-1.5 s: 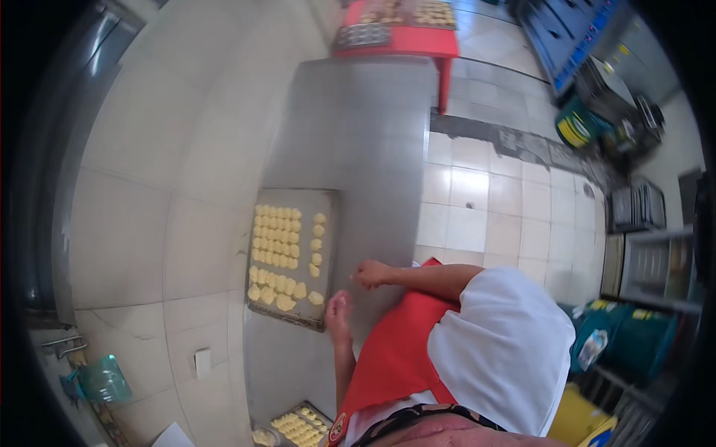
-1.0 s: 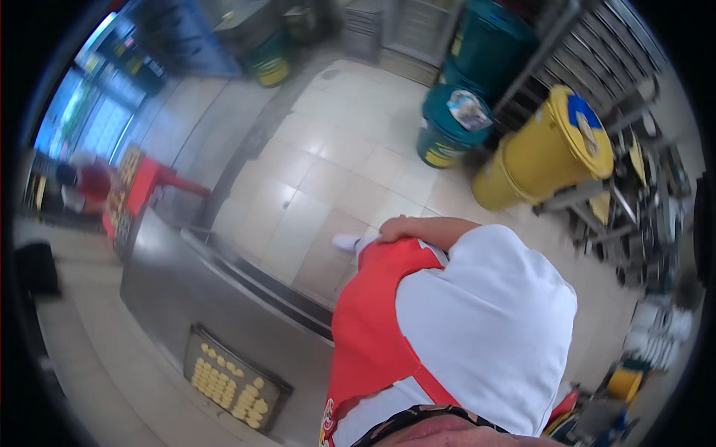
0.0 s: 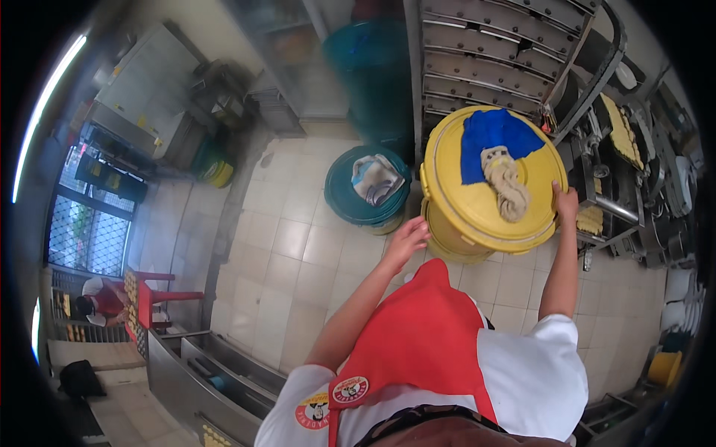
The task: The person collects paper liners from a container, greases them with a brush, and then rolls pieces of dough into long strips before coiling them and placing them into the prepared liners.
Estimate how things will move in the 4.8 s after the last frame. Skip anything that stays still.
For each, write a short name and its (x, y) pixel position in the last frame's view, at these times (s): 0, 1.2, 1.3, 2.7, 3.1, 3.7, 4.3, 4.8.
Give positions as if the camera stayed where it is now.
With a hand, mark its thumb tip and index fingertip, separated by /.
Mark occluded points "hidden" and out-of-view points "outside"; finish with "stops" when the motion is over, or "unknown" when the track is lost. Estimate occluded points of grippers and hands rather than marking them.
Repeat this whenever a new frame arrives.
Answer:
yellow bucket lid: (494, 179) (379, 206) (385, 204) (395, 194) (398, 193) stops
small fluted metal mold: hidden hidden hidden (493, 145) (484, 119) (466, 170) stops
round metal pan: hidden hidden hidden hidden hidden hidden (495, 208) (473, 183)
left hand: (423, 225)/(423, 221) (305, 258)/(309, 247) (309, 255)/(312, 245) (317, 243)/(316, 237) stops
right hand: (555, 183)/(568, 187) (482, 206)/(483, 198) (483, 227)/(477, 216) (512, 162)/(505, 152) (497, 147)/(493, 134) (472, 143)/(476, 151) (483, 190)/(484, 193) (478, 171)/(479, 172)

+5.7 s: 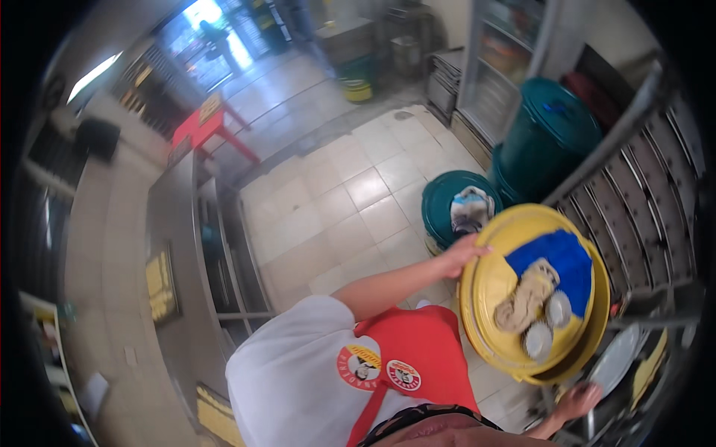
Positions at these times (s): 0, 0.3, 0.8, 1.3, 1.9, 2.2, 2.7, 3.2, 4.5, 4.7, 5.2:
yellow bucket lid: (528, 288) (535, 284) (530, 279) (548, 273) stops
round metal pan: (613, 362) (617, 331) (568, 267) (389, 188) (370, 185) (362, 182) (363, 172) (382, 184) (387, 193) (385, 194) (380, 190)
left hand: (493, 249)/(496, 239) (499, 247)/(491, 232) (495, 229)/(485, 220) (372, 200)/(375, 185) (356, 202)/(356, 182) (351, 196)/(351, 179) (352, 188)/(350, 174) (372, 197)/(371, 181) (357, 186)/(375, 181) (362, 191)/(374, 185) (349, 186)/(359, 181)
right hand: (590, 382)/(587, 387) (588, 348)/(587, 363) (547, 306)/(544, 314) (409, 247)/(406, 230) (388, 207)/(403, 180) (383, 219)/(393, 199) (396, 211)/(394, 197) (408, 193)/(407, 184) (389, 169)/(391, 163) (370, 184)/(370, 180) (407, 186)/(409, 185)

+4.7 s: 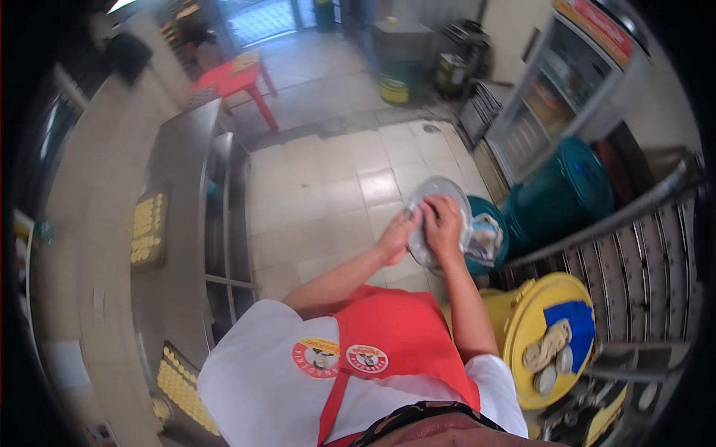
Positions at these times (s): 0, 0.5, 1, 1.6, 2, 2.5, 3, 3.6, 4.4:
round metal pan: (437, 221) (428, 213) (430, 209) (416, 195) (424, 196) (426, 186) (449, 190) (510, 161) (331, 267)
left hand: (416, 210)/(426, 206) (403, 199)/(412, 196) (403, 195)/(413, 192) (394, 183)/(402, 177) (396, 188)/(403, 181) (408, 184)/(416, 184) (424, 178)/(432, 175) (495, 178)/(501, 162) (328, 263)/(324, 258)
right hand: (427, 206)/(428, 202) (453, 217)/(455, 216) (460, 203)/(459, 197) (427, 232)/(426, 231) (423, 229)/(425, 230) (415, 213)/(418, 211) (438, 213)/(443, 214) (521, 207)/(545, 209) (569, 379)/(567, 383)

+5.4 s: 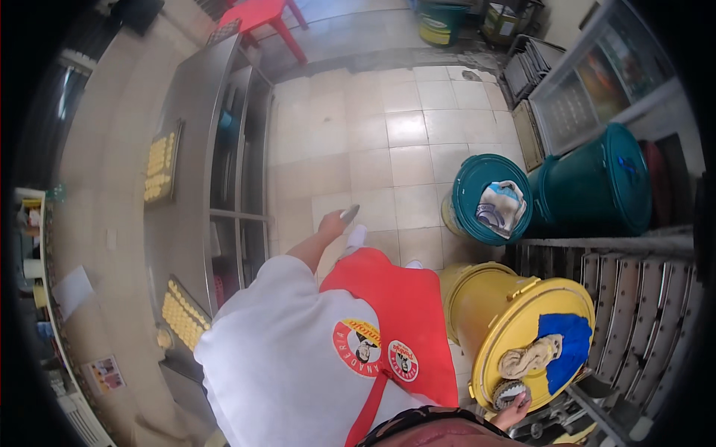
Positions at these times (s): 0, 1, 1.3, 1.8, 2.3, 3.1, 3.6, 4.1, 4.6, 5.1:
small fluted metal mold: (511, 394) (517, 391) (520, 390) (522, 212) (268, 163) hidden hidden hidden (175, 206) (175, 206)
wider fluted metal mold: (509, 397) hidden hidden (513, 210) (264, 162) hidden hidden hidden (175, 207) (175, 207)
round metal pan: (349, 215) (271, 197) (279, 195) (203, 165) (184, 176) stops
left hand: (348, 217)/(347, 212) (274, 195)/(274, 192) (281, 191)/(283, 186) (200, 177)/(200, 181) (260, 245)/(264, 247) (220, 281)/(215, 282) (202, 276)/(191, 269) (199, 277)/(187, 274) (207, 274)/(195, 270) (210, 279)/(197, 270)
right hand: (525, 393)/(526, 392) (510, 331)/(516, 335) (515, 332)/(522, 336) (538, 214)/(549, 208) (276, 154)/(276, 150) (240, 188)/(242, 184) unknown

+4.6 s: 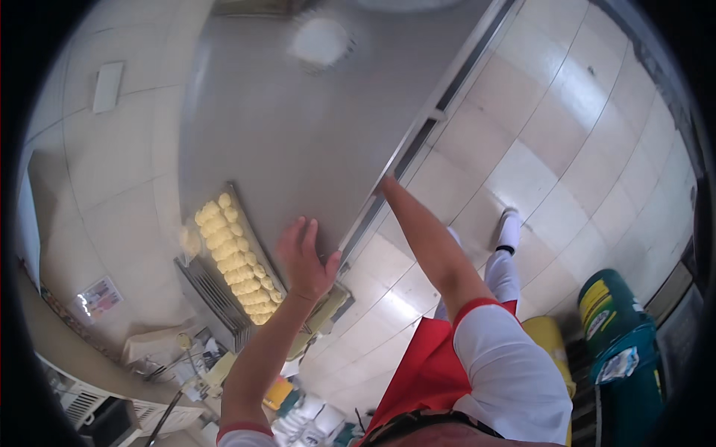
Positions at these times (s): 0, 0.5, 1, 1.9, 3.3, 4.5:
round metal pan: (403, 3) (403, 3) (403, 3) outside hidden hidden
rectangular plastic tub of grease: hidden (497, 242) (655, 94) hidden hidden hidden
left hand: (339, 251)/(311, 222) (336, 249)/(314, 225) (385, 159)/(361, 150) (385, 49)/(383, 66) outside unknown
right hand: (361, 157)/(373, 150) (541, 284)/(538, 282) (688, 197)/(683, 197) unknown

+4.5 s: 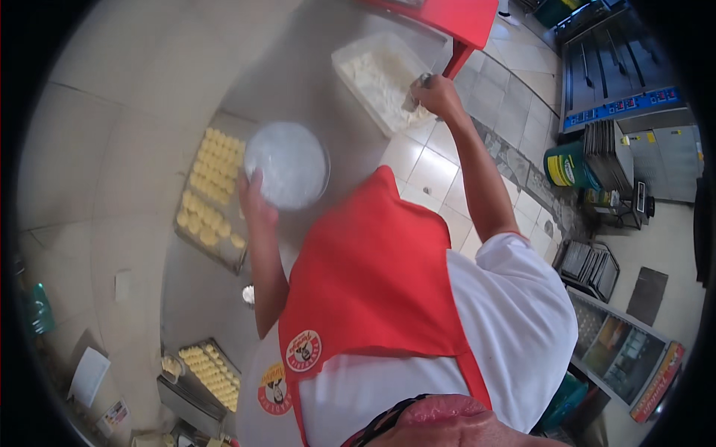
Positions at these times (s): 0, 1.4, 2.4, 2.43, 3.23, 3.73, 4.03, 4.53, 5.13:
small fluted metal mold: (249, 295) (249, 295) (249, 295) (249, 295) (249, 295) (254, 293) (286, 218) (274, 200) (284, 166)
round metal pan: (286, 165) (263, 136) (257, 131) (264, 130) (277, 101) (282, 78) stops
yellow-handled brush: (417, 92) (301, 148) (312, 94) (312, 92) (396, 81) (415, 74) (410, 92) (418, 80) (310, 158)
left hand: (259, 171)/(254, 159) (223, 158)/(231, 140) (218, 157)/(225, 135) (223, 153)/(232, 132) (256, 114)/(258, 111) (268, 281)/(243, 284) (299, 220)/(269, 206) (254, 195)/(268, 187) (268, 137)/(294, 136)
right hand: (415, 90)/(424, 95) (298, 170)/(289, 164) (301, 113)/(295, 110) (301, 106)/(296, 102) (406, 76)/(404, 71) (422, 71)/(423, 69) (402, 88)/(407, 90) (416, 76)/(416, 73) (325, 158)/(303, 161)

